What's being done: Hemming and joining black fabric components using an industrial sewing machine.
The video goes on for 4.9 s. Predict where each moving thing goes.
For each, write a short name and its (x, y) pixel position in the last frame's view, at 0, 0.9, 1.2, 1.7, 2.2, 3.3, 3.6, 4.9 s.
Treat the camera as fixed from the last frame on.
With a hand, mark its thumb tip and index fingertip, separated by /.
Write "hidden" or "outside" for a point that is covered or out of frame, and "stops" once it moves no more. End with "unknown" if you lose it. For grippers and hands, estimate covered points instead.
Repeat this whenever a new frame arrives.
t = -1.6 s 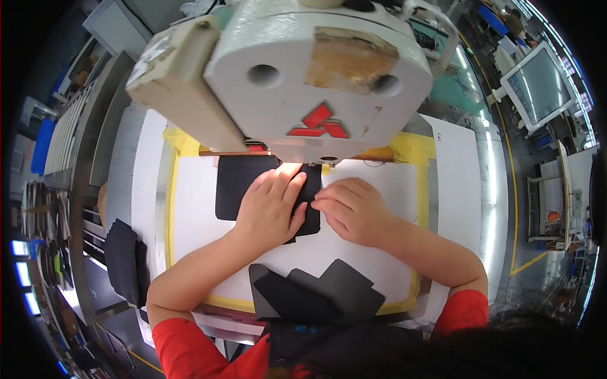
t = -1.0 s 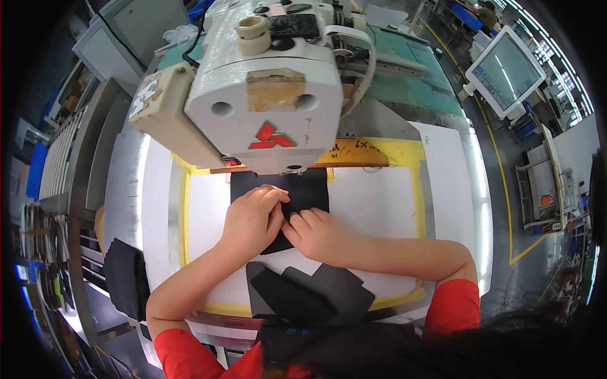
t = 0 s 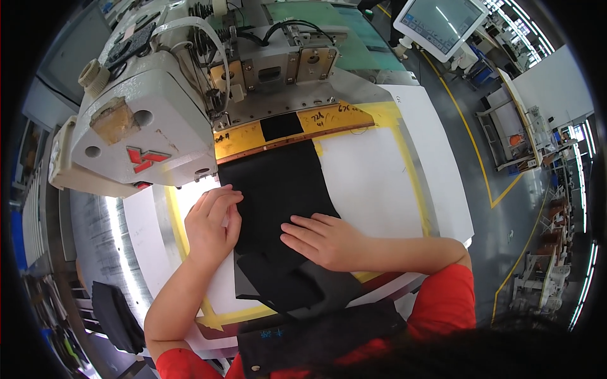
black sewn fabric assembly: (277, 204) (277, 248) (298, 256) (303, 264) (509, 227) hidden hidden hidden
black rounded fabric panel with slit: hidden hidden hidden hidden hidden (112, 321) (111, 314) (188, 223)
black and gray tabbed fabric panel: (327, 287) hidden hidden hidden (328, 287) (290, 270) stops
black L-shaped fabric piece with gray layer: (278, 284) hidden hidden hidden (284, 285) (268, 304) stops
left hand: (229, 204)/(237, 198) (336, 261)/(347, 229) (329, 239)/(325, 161) (334, 238)/(354, 186) (318, 260)/(322, 229) (124, 295)/(108, 293) (106, 292)/(108, 294) (163, 197)/(155, 196)
right hand: (306, 251)/(287, 234) (319, 288)/(294, 283) (345, 292)/(324, 288) (355, 295)/(331, 297) (543, 219)/(546, 213) (298, 199)/(294, 195) (292, 213)/(286, 212) (225, 201)/(215, 197)

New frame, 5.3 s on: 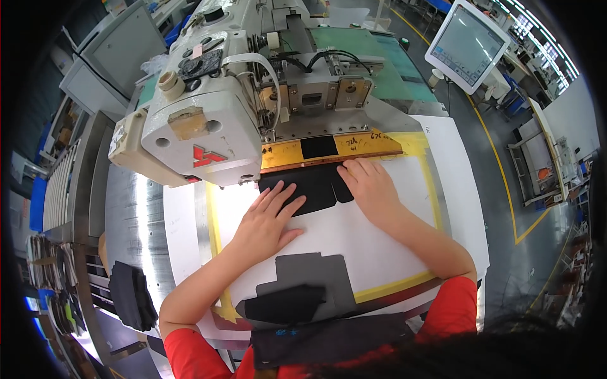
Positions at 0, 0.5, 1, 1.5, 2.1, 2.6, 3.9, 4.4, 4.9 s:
black rounded fabric panel with slit: (305, 187) (306, 180) (309, 174) (309, 169) stops
left hand: (299, 229)/(300, 200) (308, 228)/(299, 186) (310, 226)/(298, 183) (308, 217)/(294, 173) (305, 219)/(297, 180) (308, 223)/(297, 184) (304, 220)/(290, 185) (301, 218)/(290, 183) (287, 254)/(281, 246)
right hand: (350, 184)/(341, 169) (318, 203)/(316, 168) (324, 202)/(327, 171) (333, 201)/(335, 173) (331, 204)/(336, 176) (336, 204)/(335, 175) (337, 203)/(335, 179) (336, 203)/(334, 178) (324, 271)/(316, 259)

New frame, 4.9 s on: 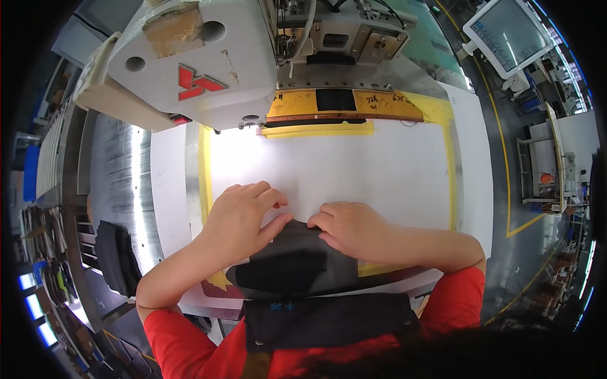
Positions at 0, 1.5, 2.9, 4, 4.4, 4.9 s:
black and gray tabbed fabric panel: (308, 246) (360, 251) (320, 172) (319, 167) stops
left hand: (285, 217)/(279, 207) (340, 247)/(356, 230) (291, 175)/(289, 141) (288, 175)/(284, 137) (292, 177)/(283, 138) (294, 179)/(282, 138)
right hand: (324, 237)/(316, 224) (366, 258)/(357, 237) (294, 127)/(301, 118) (318, 163)/(317, 134) (326, 163)/(327, 130) (323, 162)/(315, 133)

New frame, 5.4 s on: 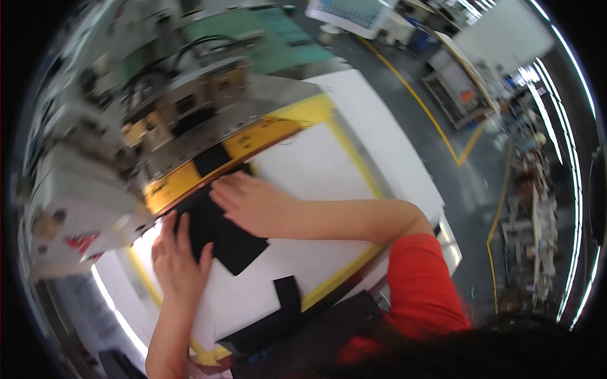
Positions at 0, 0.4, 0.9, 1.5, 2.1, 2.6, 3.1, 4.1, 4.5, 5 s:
black rounded fabric panel with slit: hidden hidden hidden hidden hidden hidden (199, 209) (199, 231) stops
black and gray tabbed fabric panel: (223, 227) (210, 230) (209, 230) (203, 235) (209, 199) (209, 209) (210, 222) (242, 226) stops
left hand: (205, 247)/(181, 214) (195, 240)/(176, 212) (198, 240)/(173, 216) (180, 240)/(168, 224) (194, 215)/(176, 196) (235, 208)/(222, 184) (223, 215)/(223, 209) (255, 222)/(235, 193) stops
right hand: (227, 219)/(214, 191) (215, 212)/(208, 186) (213, 212)/(207, 187) (213, 218)/(209, 204) (223, 188)/(226, 183) (211, 173)/(208, 173) (251, 212)/(238, 197) (260, 191)/(245, 184) (263, 192)/(243, 184) (265, 190)/(244, 183)

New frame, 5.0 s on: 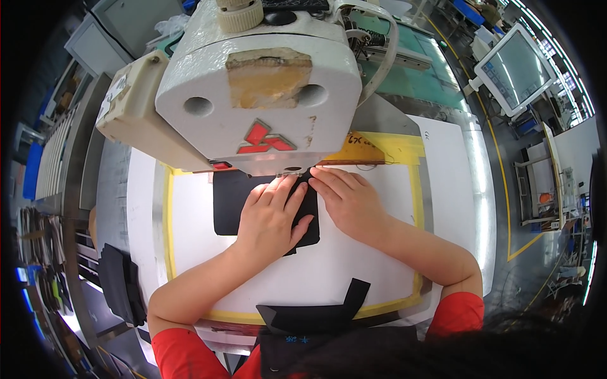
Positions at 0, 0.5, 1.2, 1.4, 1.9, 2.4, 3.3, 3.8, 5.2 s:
black rounded fabric panel with slit: (253, 201) (252, 202) (251, 200) (253, 199) (268, 193) (297, 205) hidden hidden hidden
black and gray tabbed fabric panel: (292, 214) (292, 216) (290, 212) (288, 210) (278, 211) (350, 200) (429, 302) hidden hidden
black L-shaped fabric piece with gray layer: (314, 317) (314, 317) (314, 317) (314, 317) (290, 297) (271, 289) (270, 287) (267, 299) (267, 299)
black rounded fabric panel with slit: hidden hidden hidden hidden hidden hidden hidden (95, 288) (161, 267)
left hand: (304, 218)/(302, 185) (301, 218)/(300, 186) (290, 206)/(293, 186) (288, 241)/(289, 233) (271, 302)/(270, 285) (251, 283)/(254, 262) (241, 272)/(246, 257) (210, 271)/(203, 261) (175, 233)/(177, 232)
right hand: (328, 196)/(314, 180) (327, 198)/(316, 182) (309, 247)/(299, 235) (293, 251)/(278, 232) (290, 229)/(281, 213) (388, 217)/(388, 203) (444, 300)/(443, 295) (324, 209)/(321, 202) (250, 227)/(223, 218)

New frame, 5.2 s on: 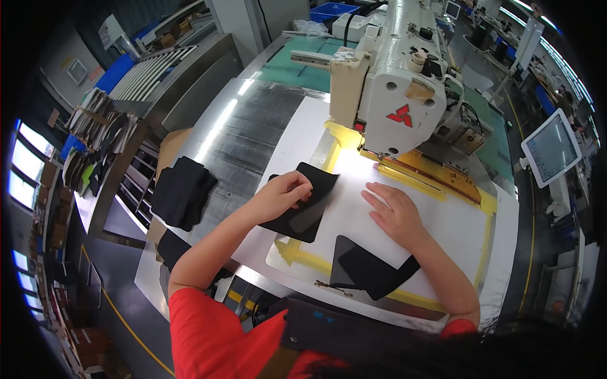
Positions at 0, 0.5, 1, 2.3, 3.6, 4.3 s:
black rounded fabric panel with slit: (302, 202) (324, 188) (406, 185) (414, 178) stops
left hand: (308, 187)/(305, 188) (333, 161)/(324, 154) (360, 199)/(363, 189) (392, 223)/(402, 188) (390, 214)/(397, 183) (388, 212)/(397, 182)
right hand: (376, 212)/(365, 193) (364, 204)/(355, 195) (430, 193)/(429, 184) (417, 218)/(428, 194) stops

